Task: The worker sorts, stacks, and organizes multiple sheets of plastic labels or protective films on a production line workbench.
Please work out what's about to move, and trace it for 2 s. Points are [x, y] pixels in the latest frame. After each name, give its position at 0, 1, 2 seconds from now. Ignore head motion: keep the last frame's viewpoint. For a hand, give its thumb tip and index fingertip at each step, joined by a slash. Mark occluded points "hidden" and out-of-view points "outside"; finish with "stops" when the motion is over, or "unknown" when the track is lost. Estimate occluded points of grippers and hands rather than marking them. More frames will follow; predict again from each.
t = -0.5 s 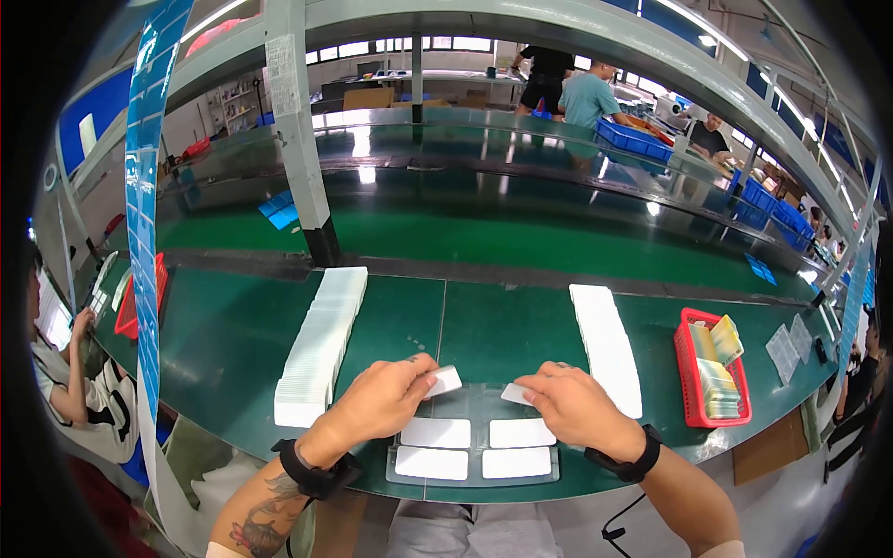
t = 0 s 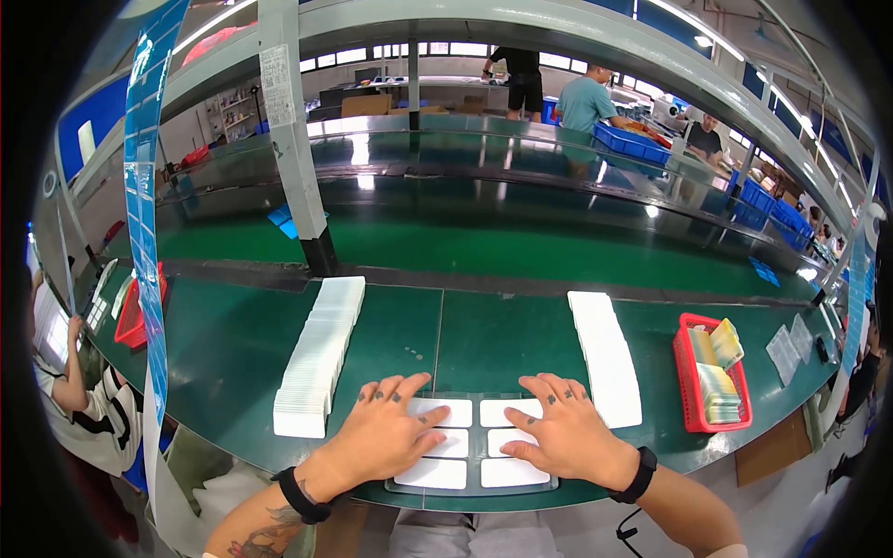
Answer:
left hand: [435, 434]/[447, 409] [460, 498]/[453, 453] [456, 497]/[446, 461]
right hand: [509, 448]/[513, 413] [501, 508]/[516, 459] [510, 517]/[512, 470]

